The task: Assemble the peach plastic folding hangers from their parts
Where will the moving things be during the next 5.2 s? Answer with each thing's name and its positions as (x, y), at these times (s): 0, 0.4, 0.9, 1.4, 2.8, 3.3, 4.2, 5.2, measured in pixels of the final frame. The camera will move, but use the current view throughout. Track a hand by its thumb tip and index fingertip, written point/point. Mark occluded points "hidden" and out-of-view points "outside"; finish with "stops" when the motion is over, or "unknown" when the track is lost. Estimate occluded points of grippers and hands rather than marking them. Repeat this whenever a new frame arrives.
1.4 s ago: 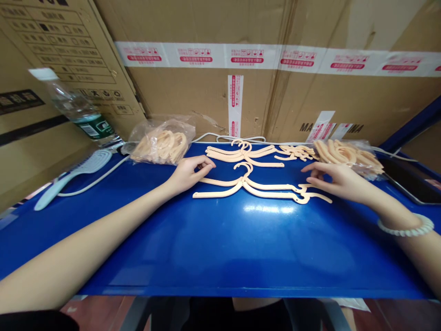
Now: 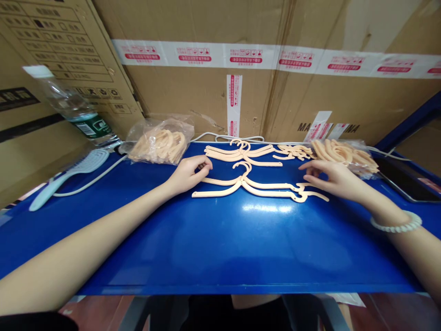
peach folding hanger: (245, 157) (245, 157) (245, 157) (245, 157) (239, 151) (238, 151) (241, 152) (243, 155)
peach hanger end piece: hidden hidden hidden hidden hidden (298, 153) (310, 153) (301, 159)
peach hanger end piece: hidden hidden hidden hidden (291, 154) (290, 164) stops
left hand: (209, 167)/(210, 171) (204, 170)/(211, 171) (201, 172)/(213, 171) (202, 170)/(213, 171) (216, 165)/(219, 167) (216, 164)/(218, 167) (217, 166)/(220, 168) (217, 169)/(219, 170)
right hand: (303, 177)/(300, 172) (303, 177)/(299, 172) (299, 169)/(296, 165) (276, 171)/(270, 165) (302, 157)/(296, 157) (298, 164)/(285, 160) (305, 145)/(307, 146) (291, 166)/(292, 169)

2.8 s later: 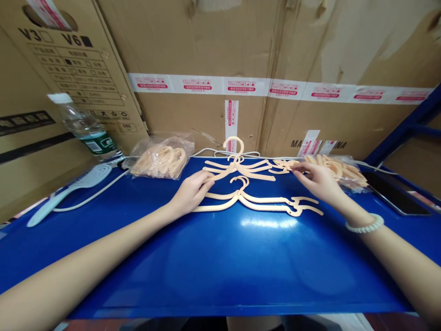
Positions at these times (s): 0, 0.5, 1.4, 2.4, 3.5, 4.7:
peach folding hanger: (235, 166) (234, 166) (237, 167) (238, 170) (239, 174) (244, 182)
peach hanger end piece: hidden (289, 168) (298, 169) (291, 175) (290, 175) (309, 169)
peach hanger end piece: (280, 170) (282, 179) (278, 179) stops
left hand: (213, 180)/(215, 182) (212, 179)/(215, 182) (213, 181)/(217, 183) (214, 184)/(216, 185) (213, 185)/(216, 186) (211, 190)/(207, 193)
right hand: (293, 172)/(288, 171) (290, 179)/(278, 174) (293, 162)/(295, 163) (281, 181)/(283, 184) (280, 184)/(284, 183) (302, 163)/(303, 167)

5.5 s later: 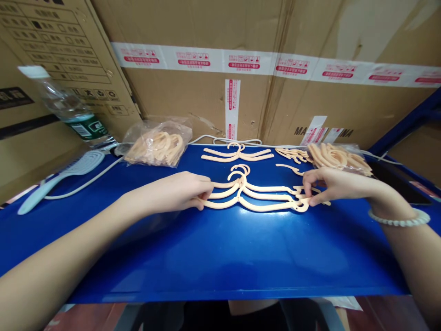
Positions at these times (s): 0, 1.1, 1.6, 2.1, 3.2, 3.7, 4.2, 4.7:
peach folding hanger: (239, 199) (240, 188) stops
peach folding hanger: (240, 190) (240, 183) stops
peach hanger end piece: (307, 201) (302, 196) (304, 195) (304, 195) (303, 187) stops
left hand: (205, 200)/(201, 204) (207, 193)/(207, 190) (207, 193)/(206, 190) (210, 196)/(207, 193) (204, 185)/(199, 188) (204, 189)/(200, 191) (221, 207)/(215, 209) (247, 235)/(231, 242)

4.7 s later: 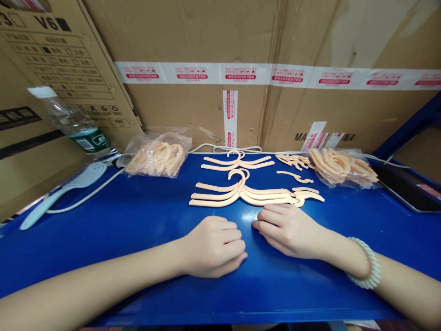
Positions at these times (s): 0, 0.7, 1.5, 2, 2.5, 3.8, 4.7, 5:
peach folding hanger: (238, 165) (238, 165) (238, 165) (238, 165) (238, 166) (239, 188) stops
peach hanger end piece: (294, 176) (294, 176) (294, 176) (294, 176) (298, 177) (310, 182) (305, 180) (305, 180)
left hand: (245, 251)/(229, 258) (246, 249)/(231, 254) (234, 240)/(227, 238) (217, 171)/(224, 167) (220, 170)/(221, 170) (210, 198)/(224, 191) (211, 199)/(224, 196) (211, 199)/(224, 195)
right hand: (261, 231)/(256, 228) (259, 230)/(254, 228) (261, 230)/(254, 228) (272, 217)/(262, 214) (307, 180)/(303, 181) (290, 193)/(291, 189) stops

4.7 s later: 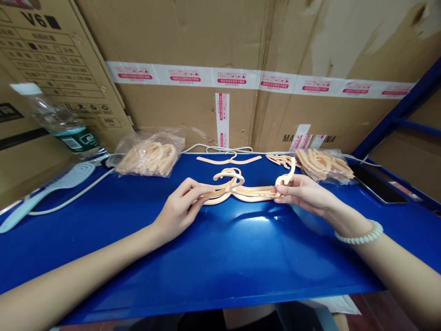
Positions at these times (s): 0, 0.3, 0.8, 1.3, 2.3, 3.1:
peach folding hanger: (233, 184) (232, 185) (229, 179) (226, 175) (235, 199) (239, 195)
peach hanger end piece: (288, 175) (288, 174) (292, 171) (296, 182) (295, 200) (303, 200)
left hand: (204, 195)/(216, 191) (204, 195)/(216, 190) (204, 195)/(215, 189) (202, 193)/(209, 188) (202, 206)/(201, 210) (206, 204)/(212, 185)
right hand: (275, 188)/(278, 189) (274, 187)/(278, 187) (274, 183)/(282, 184) (306, 161)/(302, 159) (303, 197)/(302, 197) (261, 201)/(253, 185)

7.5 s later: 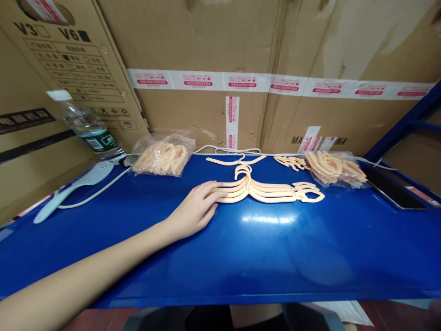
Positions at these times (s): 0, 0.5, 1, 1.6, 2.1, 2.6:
peach folding hanger: (238, 162) (238, 162) (238, 162) (238, 162) (239, 162) (241, 152)
left hand: (213, 203)/(228, 195) (218, 204)/(227, 188) (212, 197)/(223, 188) (211, 184)/(219, 172) (223, 166)/(225, 163) (222, 150)/(222, 152)

